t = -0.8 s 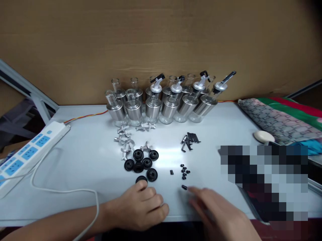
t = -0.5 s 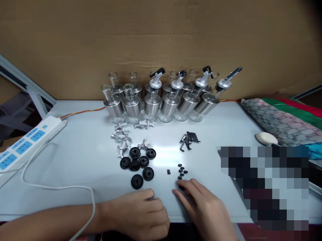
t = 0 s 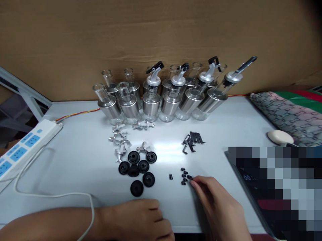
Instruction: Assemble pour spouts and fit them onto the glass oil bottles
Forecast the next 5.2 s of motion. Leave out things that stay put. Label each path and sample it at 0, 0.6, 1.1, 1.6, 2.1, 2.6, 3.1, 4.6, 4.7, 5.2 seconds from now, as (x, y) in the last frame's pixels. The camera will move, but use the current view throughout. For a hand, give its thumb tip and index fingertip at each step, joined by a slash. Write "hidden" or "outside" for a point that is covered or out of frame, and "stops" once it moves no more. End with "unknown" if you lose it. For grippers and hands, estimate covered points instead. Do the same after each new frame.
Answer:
small black cap: (171, 177) (171, 177) (166, 176) (169, 185) (195, 185) (196, 187) hidden hidden hidden hidden
bunch of small black caps: (185, 176) (185, 176) (185, 176) (185, 176) (185, 176) (185, 176) (185, 176) (185, 176) (186, 175) (190, 171)
right hand: (197, 183)/(194, 184) (177, 177)/(171, 171) (174, 177)/(168, 175) (173, 185)/(170, 187) (198, 187)/(196, 184) (191, 185)/(190, 184) (196, 185)/(192, 182) (179, 178)/(177, 165) (180, 177)/(178, 168) (185, 169)/(182, 168)

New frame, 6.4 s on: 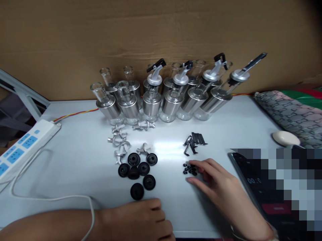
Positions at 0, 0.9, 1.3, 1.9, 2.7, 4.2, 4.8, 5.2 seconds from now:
silver pour spout: (143, 149) (143, 149) (143, 149) (143, 149) (161, 136) (160, 150) (147, 150) (151, 153)
left hand: (163, 238)/(166, 236) (163, 238)/(167, 235) (163, 238)/(166, 235) (150, 187)/(156, 178) (120, 146)/(121, 132) (158, 161)/(161, 150) (146, 159)/(148, 150) (147, 161)/(152, 153)
right hand: (190, 174)/(189, 165) (183, 172)/(180, 166) (188, 173)/(186, 161) (155, 155)/(149, 150) (164, 137)/(162, 138) (162, 153)/(166, 154) (183, 163)/(180, 165) (191, 170)/(185, 169)

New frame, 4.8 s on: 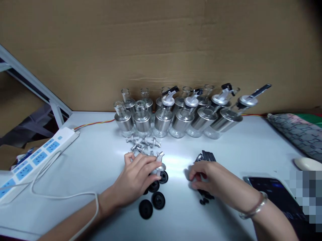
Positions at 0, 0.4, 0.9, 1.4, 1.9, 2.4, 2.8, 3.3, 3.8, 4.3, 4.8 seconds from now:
silver pour spout: (160, 165) (163, 168) (164, 170) (166, 174) (168, 178) (168, 177) (170, 184) stops
small black spout tip: hidden hidden (202, 185) (181, 167) (177, 166) (177, 166) (179, 173) (175, 169) stops
left hand: (158, 174)/(160, 165) (160, 177)/(164, 168) (159, 178)/(165, 170) (164, 185)/(165, 173) (165, 191)/(166, 179) (164, 190)/(164, 178) (167, 197)/(166, 186) (166, 195)/(164, 181) (167, 198)/(166, 182) (167, 200)/(167, 182) (167, 199)/(169, 181)
right hand: (194, 183)/(192, 185) (204, 192)/(197, 190) (204, 186)/(199, 186) (183, 166)/(180, 168) (178, 165)/(181, 161) (178, 161)/(171, 160) (177, 168)/(165, 172) (201, 193)/(197, 192) (213, 208)/(204, 203) (214, 212)/(212, 202) (214, 212)/(206, 206)

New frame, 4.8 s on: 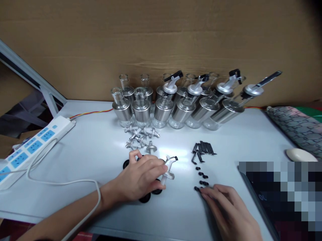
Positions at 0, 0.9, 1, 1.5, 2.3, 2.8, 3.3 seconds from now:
right hand: (208, 196)/(200, 191) (214, 195)/(211, 190) (214, 195)/(211, 190) (209, 183)/(203, 170) (193, 182)/(191, 178) (196, 179)/(194, 177) (197, 178)/(195, 175)

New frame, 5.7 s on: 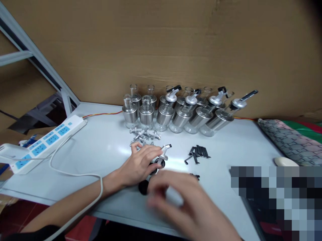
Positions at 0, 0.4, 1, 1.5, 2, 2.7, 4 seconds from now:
silver pour spout: (164, 154) (165, 153) (173, 147) (168, 156) (173, 153) (173, 151) (166, 151)
black ribbed stopper: hidden (162, 161) (162, 162) (162, 159) (162, 155) (162, 153) (161, 156)
left hand: (159, 163)/(161, 153) (161, 162)/(164, 151) (159, 164)/(162, 165) (158, 163)/(160, 168) (159, 157)/(160, 155) (156, 155)/(154, 160) (155, 161)/(163, 145)
right hand: (152, 201)/(146, 198) (166, 147)/(164, 149) (178, 138)/(177, 148) (174, 145)/(169, 154) (181, 145)/(176, 149) (182, 142)/(178, 146) (172, 146)/(174, 150)

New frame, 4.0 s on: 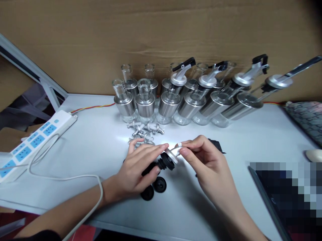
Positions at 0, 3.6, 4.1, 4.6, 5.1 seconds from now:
silver pour spout: (172, 155) (162, 152) (161, 152) (159, 149) (162, 148)
black ribbed stopper: (166, 161) (158, 163) (158, 164) (158, 159) (162, 157)
left hand: (158, 167)/(169, 148) (154, 166)/(164, 155) (152, 168)/(164, 154) (154, 164)/(163, 148) (161, 165)/(163, 148)

